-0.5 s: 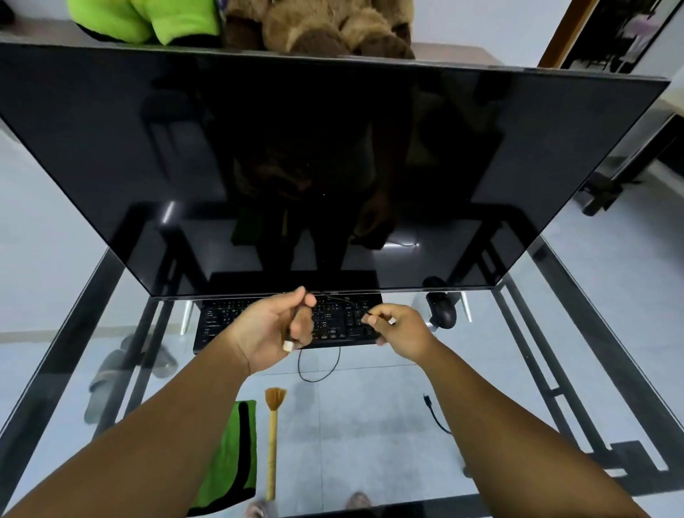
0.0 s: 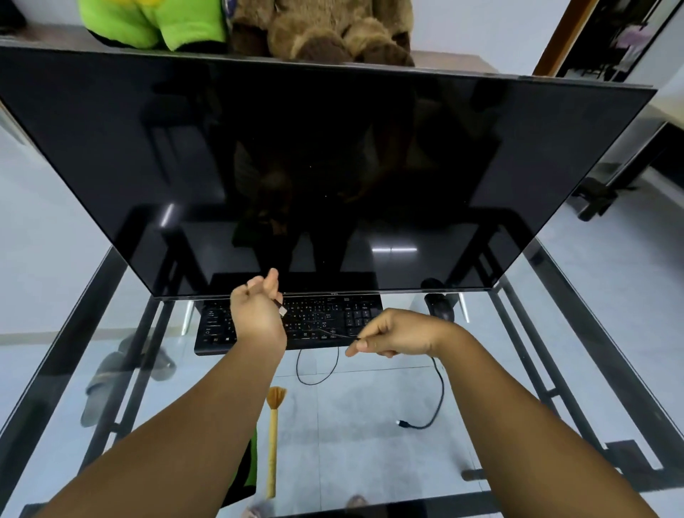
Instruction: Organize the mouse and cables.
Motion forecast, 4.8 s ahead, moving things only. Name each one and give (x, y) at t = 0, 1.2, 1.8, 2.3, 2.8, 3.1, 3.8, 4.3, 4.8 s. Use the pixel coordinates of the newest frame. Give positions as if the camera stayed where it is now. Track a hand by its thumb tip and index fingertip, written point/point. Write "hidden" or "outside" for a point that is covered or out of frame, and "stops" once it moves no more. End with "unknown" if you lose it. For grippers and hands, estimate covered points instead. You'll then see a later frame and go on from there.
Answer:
black USB cable: (324, 332) (352, 316) (334, 292) (342, 278) (346, 276) (359, 278) (354, 278) (358, 281) (362, 283)
left hand: (258, 283)/(266, 279) (341, 310)/(361, 353) (310, 265)/(329, 260) (326, 279)/(332, 274) (332, 275)/(334, 274) (341, 281)/(348, 278) (337, 279)/(347, 280) (340, 279)/(349, 280) (346, 279)/(357, 272)
right hand: (355, 345)/(347, 351) (371, 287)/(364, 293) (359, 333)/(356, 342) (380, 317)/(368, 311) (382, 298)/(379, 308) (369, 293)/(376, 301) (380, 286)/(383, 284) (383, 289)/(385, 287) (381, 298)/(380, 272)

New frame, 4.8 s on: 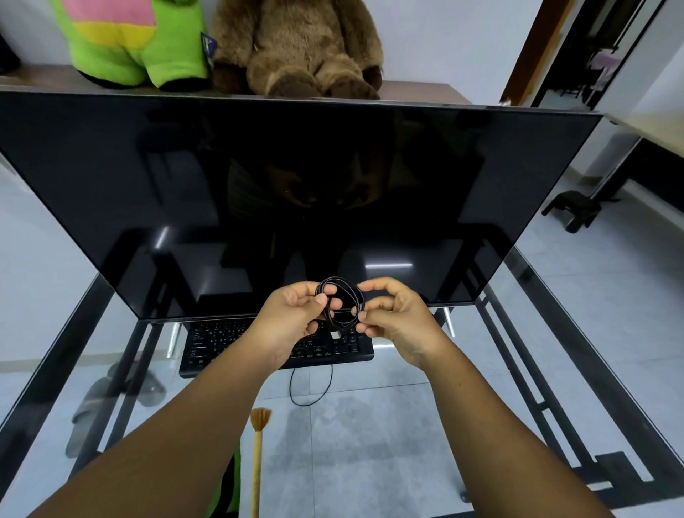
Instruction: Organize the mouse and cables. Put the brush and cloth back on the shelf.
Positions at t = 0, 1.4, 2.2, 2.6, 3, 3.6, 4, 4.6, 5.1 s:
black USB cable: (340, 301) (395, 345) (399, 332) stops
green cloth with black trim: (229, 489) (229, 489) (229, 489) (229, 489) (229, 489) (229, 489) (165, 485) (121, 397) outside
wooden-handled brush: (258, 461) (258, 461) (258, 461) (258, 461) (258, 461) (258, 461) (269, 456) (255, 339) (174, 208)
left hand: (323, 297)/(335, 291) (385, 339)/(377, 329) (378, 327)/(378, 318) (358, 343)/(348, 322) (299, 366)/(285, 344) (190, 435)/(163, 422) (197, 462)/(171, 466) (178, 357)/(157, 358) outside
right hand: (358, 315)/(357, 289) (408, 354)/(415, 348) (411, 343)/(413, 336) (410, 335)/(410, 336) (414, 338)/(422, 348) (255, 436)/(273, 452) (250, 455)/(265, 461) (237, 339)/(247, 343) (126, 190)/(139, 194)

